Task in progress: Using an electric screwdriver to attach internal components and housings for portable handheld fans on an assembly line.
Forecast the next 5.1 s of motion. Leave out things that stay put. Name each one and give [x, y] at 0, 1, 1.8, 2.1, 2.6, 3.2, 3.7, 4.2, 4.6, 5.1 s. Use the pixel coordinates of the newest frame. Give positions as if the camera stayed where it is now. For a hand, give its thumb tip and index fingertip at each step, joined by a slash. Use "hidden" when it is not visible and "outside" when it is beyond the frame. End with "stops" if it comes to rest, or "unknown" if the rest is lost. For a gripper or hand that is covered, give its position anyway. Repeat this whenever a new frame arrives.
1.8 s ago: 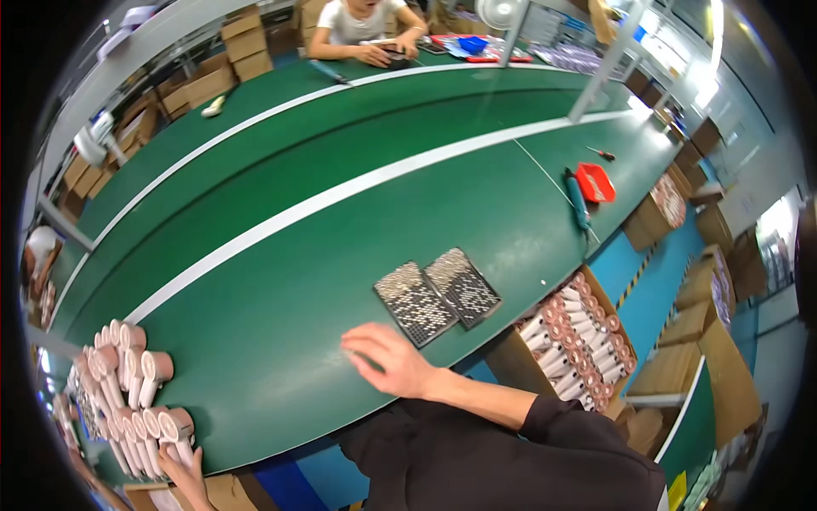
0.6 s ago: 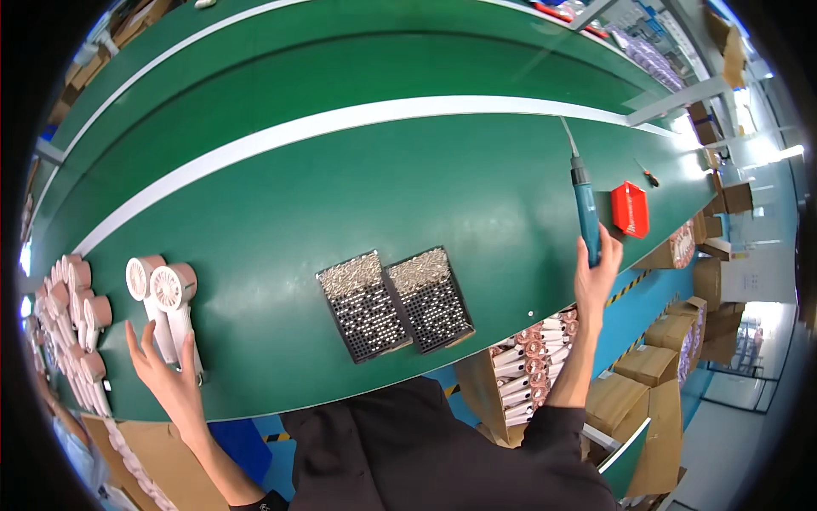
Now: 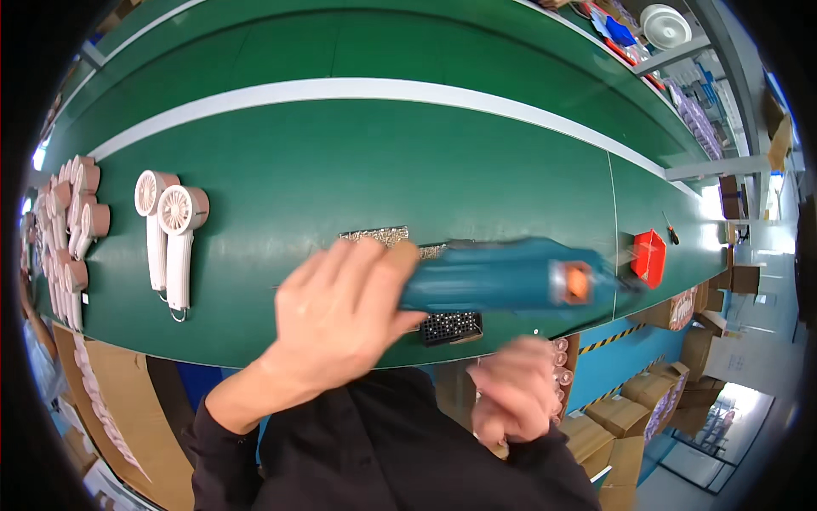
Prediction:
teal electric screwdriver: [492, 277] [573, 310] [579, 274] [601, 310] [418, 237] [414, 233] [479, 282] [383, 336] [349, 351] [470, 312]
white and pink handheld fan: [180, 240] [180, 240] [180, 240] [177, 237] [210, 241] [231, 240] [274, 220] [287, 215] [286, 215] [277, 223]
left hand: [407, 313]/[409, 252] [422, 335]/[418, 276] [281, 257]/[250, 226] [194, 269]/[164, 244] [201, 263]/[223, 246] [216, 259]/[252, 235] [293, 256]/[280, 224] [311, 255]/[300, 224] [309, 257]/[301, 229] [303, 260]/[290, 238]
right hand: [461, 416]/[480, 379] [575, 293]/[586, 272] [565, 243]/[568, 242] [606, 283]/[603, 265] [374, 209]/[411, 188] [368, 207]/[404, 193] [426, 244]/[438, 213] [326, 326]/[330, 275] [299, 339]/[329, 297] [406, 275]/[432, 232]

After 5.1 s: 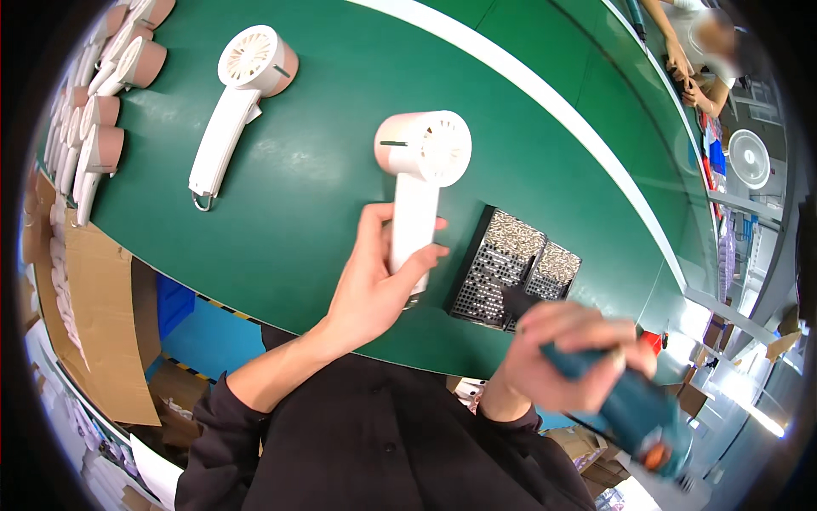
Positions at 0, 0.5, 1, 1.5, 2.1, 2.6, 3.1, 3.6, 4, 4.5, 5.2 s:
teal electric screwdriver: [606, 390] [610, 332] [608, 335] [606, 336] [611, 330] [594, 406] [582, 383] [549, 391] [557, 415] [603, 349] [607, 334]
white and pink handheld fan: [417, 192] [394, 253] [403, 250] [396, 252] [394, 252] [399, 268] [398, 273] [402, 272] [417, 282] [391, 275] [392, 276]
left hand: [429, 248]/[416, 211] [363, 282]/[359, 239] [365, 292]/[407, 242] [369, 288]/[409, 251] [374, 287]/[422, 247] [370, 305]/[423, 271] [370, 310]/[419, 276] [373, 307]/[420, 265] [376, 310]/[440, 276] [367, 303]/[413, 269] [366, 304]/[413, 267]
right hand: [618, 370]/[639, 345] [594, 289]/[610, 283] [592, 290]/[608, 284] [588, 290]/[604, 283] [594, 284]/[605, 279] [609, 403]/[626, 358] [582, 353]/[591, 320] [514, 362]/[534, 332] [531, 409]/[569, 377] [590, 311]/[607, 296] [593, 287]/[600, 278]

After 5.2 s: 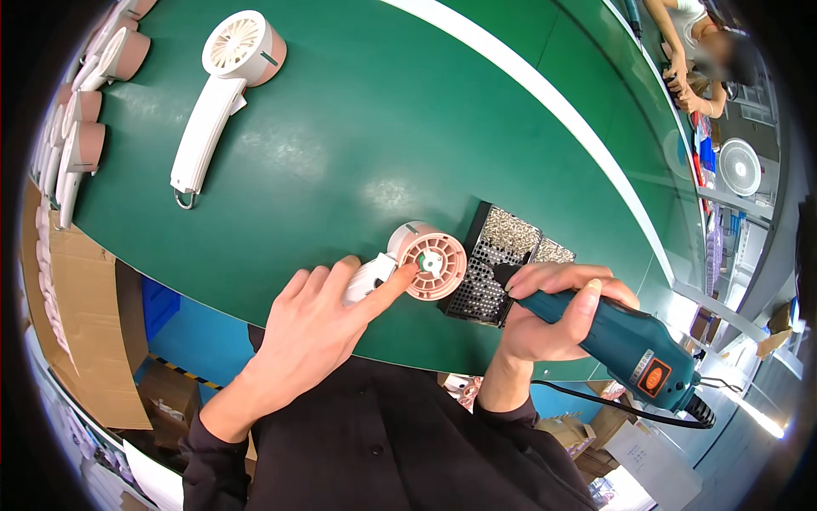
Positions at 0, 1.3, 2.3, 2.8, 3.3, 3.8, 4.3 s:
teal electric screwdriver: [610, 335] [580, 406] [591, 445] [585, 420] [541, 383] [541, 408] [632, 358]
left hand: [359, 303]/[409, 265] [361, 312]/[416, 277] [408, 315]/[419, 269] [371, 311]/[425, 277] [378, 314]/[419, 282] [371, 315]/[408, 287] [366, 312]/[422, 280]
right hand: [597, 288]/[603, 278] [591, 394]/[614, 343] [593, 462]/[626, 414] [587, 411]/[614, 359] [503, 332]/[532, 299] [441, 368]/[504, 310] [629, 323]/[641, 316]

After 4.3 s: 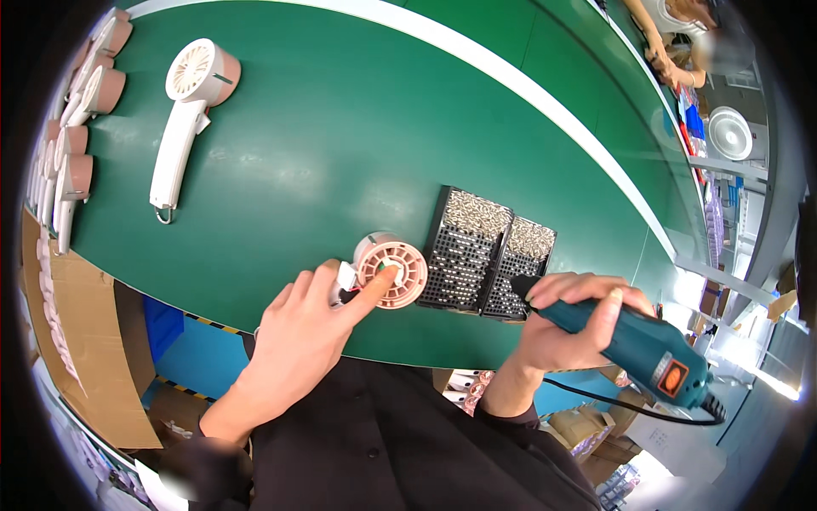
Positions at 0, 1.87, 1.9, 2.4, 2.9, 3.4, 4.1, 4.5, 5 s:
teal electric screwdriver: [623, 335] [558, 380] [551, 373] [541, 361] [580, 446] [607, 417] [601, 321] stops
white and pink handheld fan: [350, 281] [354, 283] [353, 284] [355, 288] [347, 239] [447, 66] [444, 76] stops
white and pink handheld fan: [186, 119] [186, 119] [186, 119] [186, 119] [186, 119] [186, 119] [193, 146] [273, 173] [348, 195]
left hand: [339, 311]/[388, 272] [340, 315]/[392, 269] [338, 315]/[393, 267] [338, 324]/[331, 269] [336, 272]/[321, 226] [450, 103]/[418, 76] [208, 190]/[179, 188] [282, 218]/[288, 206] [371, 258]/[360, 226]
right hand: [613, 296]/[629, 287] [537, 339]/[567, 300] [526, 322]/[551, 288] [486, 303]/[520, 283] [586, 464]/[624, 421] [616, 394]/[627, 368] [573, 269]/[592, 265] [568, 269]/[582, 268] [573, 273]/[588, 269]

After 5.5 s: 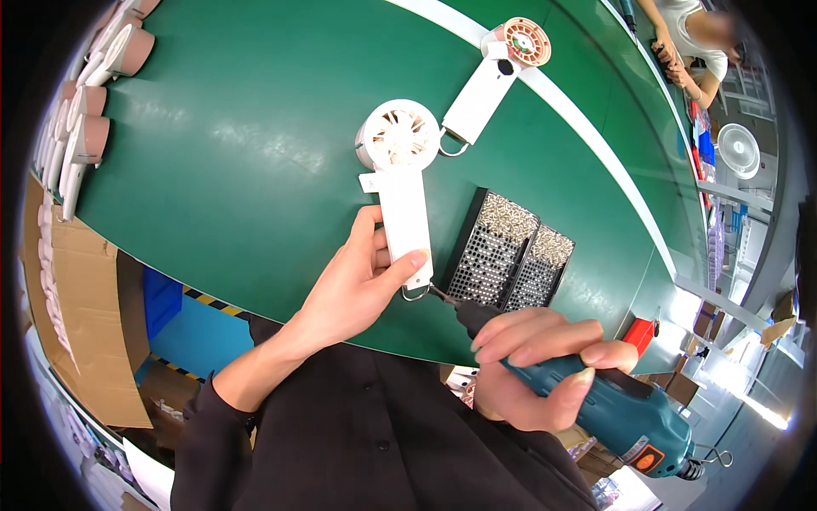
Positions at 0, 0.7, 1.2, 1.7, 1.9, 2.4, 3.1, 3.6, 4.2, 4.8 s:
teal electric screwdriver: [590, 396] [536, 406] [604, 358] [605, 324] [599, 323] [599, 317] [575, 390] [553, 399] [606, 336] [616, 379]
white and pink handheld fan: [402, 185] [408, 188] [395, 194] [371, 248] [374, 241] [373, 243] [389, 261] [391, 260] [385, 257] [388, 274]
left hand: [419, 253]/[406, 218] [421, 256]/[408, 218] [371, 258]/[358, 224] [346, 282]/[340, 238] [349, 283]/[390, 232] [347, 286]/[392, 235] [360, 304]/[405, 260] [363, 301]/[400, 257] [362, 296]/[408, 255] [363, 307]/[406, 274]
right hand: [591, 386]/[596, 350] [503, 385]/[527, 347] [601, 328]/[626, 305] [578, 272]/[594, 266] [567, 265]/[588, 263] [569, 262]/[590, 259] [538, 353]/[566, 320] [478, 344]/[521, 321] [586, 291]/[604, 282] [633, 351]/[639, 326]

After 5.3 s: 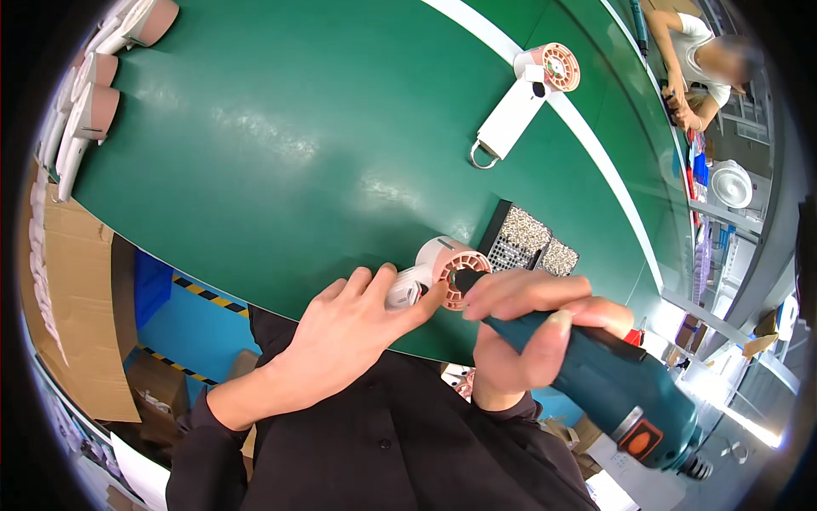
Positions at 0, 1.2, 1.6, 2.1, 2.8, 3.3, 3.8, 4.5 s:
teal electric screwdriver: [594, 370] [632, 349] [628, 344] [627, 343] [630, 388] [621, 343] [623, 380] [614, 405]
white and pink handheld fan: [417, 284] [418, 272] [418, 272] [417, 270] [424, 274] [425, 278] [412, 277] [494, 60]
left hand: [383, 315]/[439, 284] [398, 304]/[439, 272] [400, 304]/[441, 269] [399, 304]/[440, 270] [391, 306]/[447, 271] [392, 309]/[423, 254] [392, 309]/[396, 259] [496, 91]/[474, 54]
right hand: [565, 327]/[573, 305] [634, 317]/[637, 313] [627, 311]/[628, 310] [628, 310]/[627, 310] [641, 378]/[652, 346] [602, 299]/[605, 285] [587, 350]/[608, 323] [622, 383]/[623, 365]

